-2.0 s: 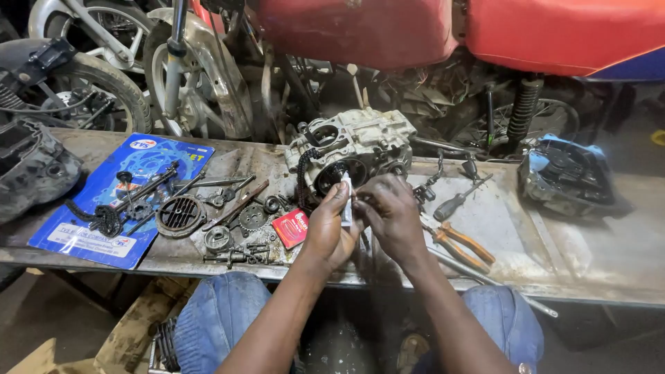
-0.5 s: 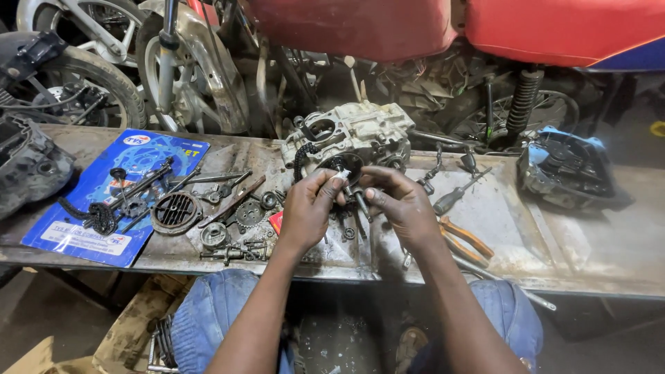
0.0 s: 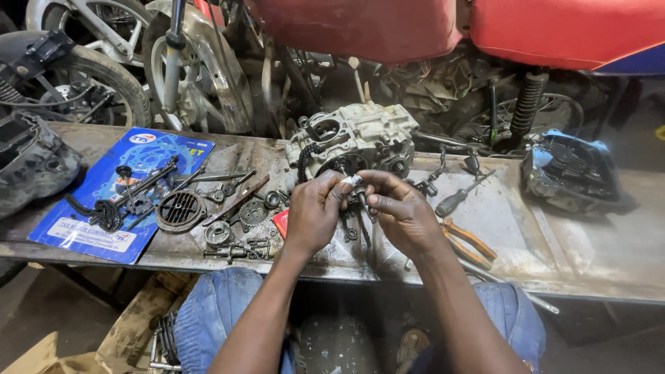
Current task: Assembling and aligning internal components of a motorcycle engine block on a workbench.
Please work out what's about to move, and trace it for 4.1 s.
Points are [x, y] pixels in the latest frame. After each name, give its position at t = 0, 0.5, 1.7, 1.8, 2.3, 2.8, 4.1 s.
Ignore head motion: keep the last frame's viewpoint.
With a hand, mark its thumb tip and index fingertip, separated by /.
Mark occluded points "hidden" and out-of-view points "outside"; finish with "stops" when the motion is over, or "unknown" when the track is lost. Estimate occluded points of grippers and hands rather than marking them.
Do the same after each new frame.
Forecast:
small white sealant tube: [347, 184] [350, 185] [300, 164] [301, 165] [302, 161] stops
left hand: [348, 182]/[350, 193] [350, 183]/[351, 194] [299, 162]/[313, 172] stops
right hand: [365, 200]/[361, 174] [367, 200]/[363, 172] [336, 218]/[339, 193] [333, 217]/[338, 191] [327, 220]/[339, 191] [324, 217]/[337, 188] [317, 210]/[325, 183]

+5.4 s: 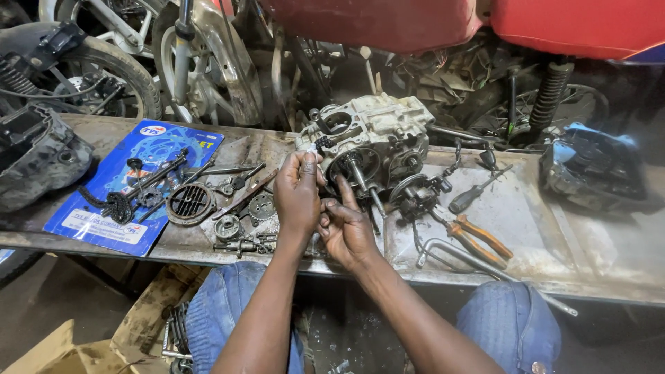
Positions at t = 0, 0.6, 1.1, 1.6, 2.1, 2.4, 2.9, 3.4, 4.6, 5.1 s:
right hand: [330, 206]/[339, 178] [326, 203]/[335, 176] [330, 194]/[335, 166] [336, 193]/[338, 168] [333, 190]/[336, 165] [345, 185]/[343, 158] [347, 187]/[345, 162] [344, 188]/[342, 164] [343, 188]/[342, 162] [376, 172]/[364, 155]

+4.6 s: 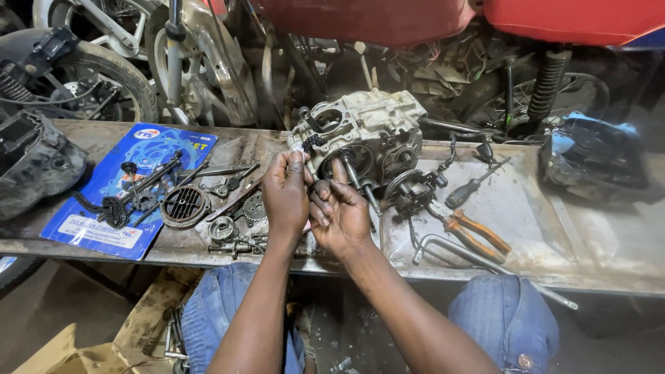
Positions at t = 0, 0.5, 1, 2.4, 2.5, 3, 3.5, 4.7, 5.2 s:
small white sealant tube: [297, 153] [305, 155] [334, 170] [305, 156] [302, 156] stops
left hand: [296, 153]/[308, 161] [303, 157]/[318, 165] [337, 169]/[344, 180] [303, 160]/[314, 170] [301, 159]/[312, 168] [298, 156]/[309, 164] stops
right hand: [333, 187]/[332, 160] [366, 169]/[352, 152] [370, 174]/[354, 156] [350, 182]/[346, 164] [344, 183]/[343, 162] [334, 182]/[333, 161] [341, 176]/[335, 157] [343, 188]/[332, 165] [358, 178]/[348, 157]

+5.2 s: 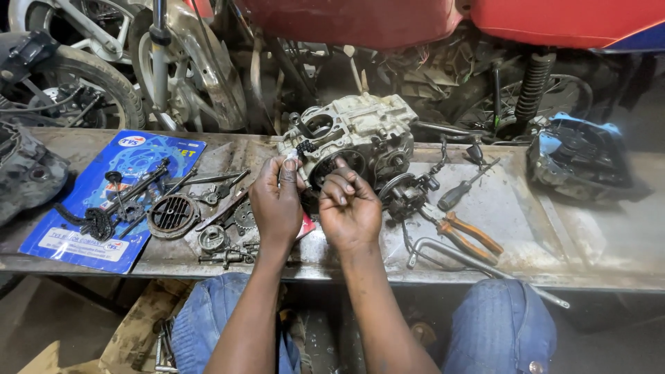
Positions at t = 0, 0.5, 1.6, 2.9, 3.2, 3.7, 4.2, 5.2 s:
right hand: [352, 180]/[342, 159] [359, 180]/[347, 157] [372, 187]/[357, 167] [348, 179]/[343, 159] [348, 178]/[345, 158] [346, 180]/[346, 157] [337, 175]/[343, 152] [334, 182]/[336, 157]

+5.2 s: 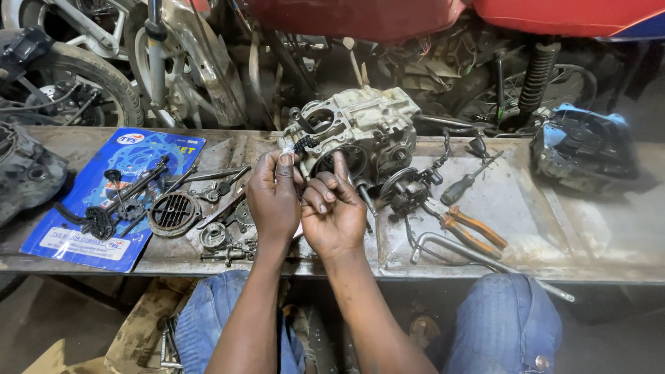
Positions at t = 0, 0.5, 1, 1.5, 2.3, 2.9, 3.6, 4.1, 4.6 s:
small white sealant tube: [287, 154] [285, 154] [285, 154] [284, 152] [284, 152] [290, 152] [291, 152] [292, 152] [329, 163]
left hand: [285, 155]/[299, 160] [282, 155]/[296, 159] [280, 154]/[295, 159] [281, 153]/[294, 160] [281, 153]/[295, 159] [288, 156]/[299, 163] [289, 154]/[303, 161] [291, 156]/[303, 162] [330, 165]/[337, 178]
right hand: [336, 178]/[338, 153] [329, 177]/[332, 152] [323, 185]/[327, 158] [318, 187]/[322, 162] [317, 194]/[327, 170] [314, 200]/[326, 174] [303, 208]/[325, 174] [310, 209]/[320, 178] [379, 204]/[376, 181]

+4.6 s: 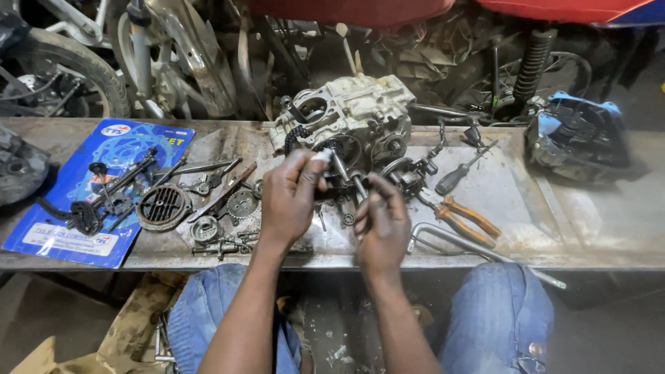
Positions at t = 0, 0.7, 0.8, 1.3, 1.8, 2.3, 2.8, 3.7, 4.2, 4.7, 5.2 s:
small white sealant tube: [322, 158] [354, 183] [354, 183] [331, 168] [313, 156] stops
left hand: [323, 160]/[330, 173] [353, 180]/[353, 191] [353, 180]/[353, 191] [329, 171]/[332, 180] [308, 155]/[322, 169] stops
right hand: [374, 199]/[371, 176] [372, 196]/[367, 171] [372, 197]/[367, 172] [392, 192]/[382, 173] [371, 207]/[355, 185] [366, 204]/[355, 181] [368, 208]/[358, 192] [357, 212]/[357, 206] [351, 209]/[352, 210] [331, 211]/[335, 191] [325, 217]/[327, 188]

